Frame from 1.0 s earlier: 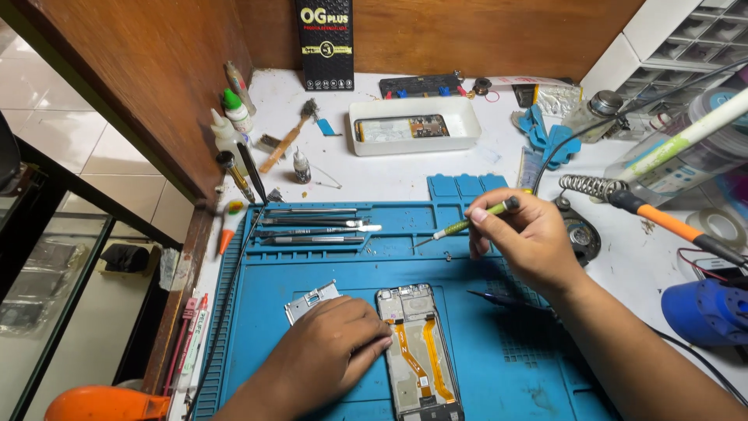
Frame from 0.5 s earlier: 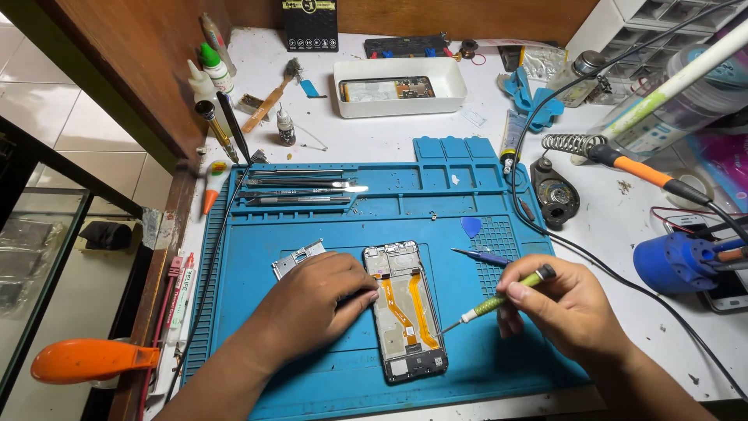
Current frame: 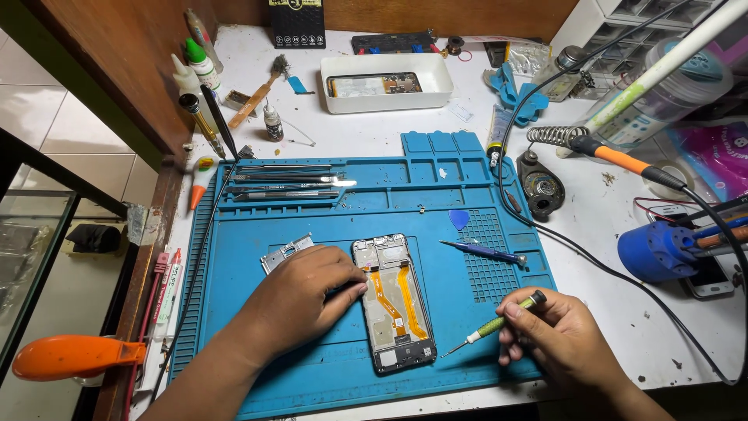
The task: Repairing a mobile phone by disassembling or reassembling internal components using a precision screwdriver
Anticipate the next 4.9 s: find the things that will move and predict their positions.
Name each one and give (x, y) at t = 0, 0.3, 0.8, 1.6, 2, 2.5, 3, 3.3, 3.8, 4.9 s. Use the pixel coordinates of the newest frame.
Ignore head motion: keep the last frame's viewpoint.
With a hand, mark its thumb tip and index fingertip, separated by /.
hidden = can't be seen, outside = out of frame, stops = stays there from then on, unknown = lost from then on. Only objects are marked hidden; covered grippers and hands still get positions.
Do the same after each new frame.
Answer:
green precision screwdriver: (492, 326) (487, 327) (486, 326) (489, 335) (482, 358) (463, 357) (453, 356) (447, 356) (449, 351) hidden
right hand: (509, 309)/(499, 315) (501, 310)/(492, 316) (499, 312)/(492, 316) (503, 329)/(494, 330) (485, 375)/(481, 359) (496, 379)/(475, 362) (488, 365)/(455, 352) (467, 372)/(493, 369) (461, 363)/(482, 352) (481, 372)/(465, 363)

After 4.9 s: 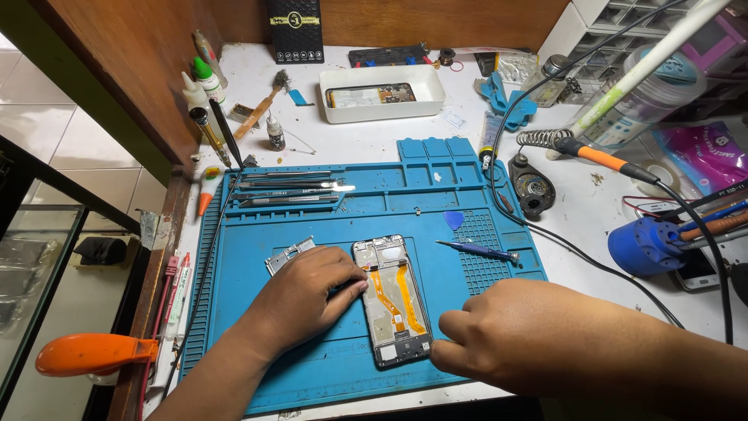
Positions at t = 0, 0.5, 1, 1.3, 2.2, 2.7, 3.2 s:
right hand: (475, 363)/(460, 354) (482, 347)/(473, 350) (476, 358)/(480, 358) (468, 356)/(468, 356) (464, 329)/(457, 331) (453, 337)/(439, 340) (464, 329)/(435, 332)

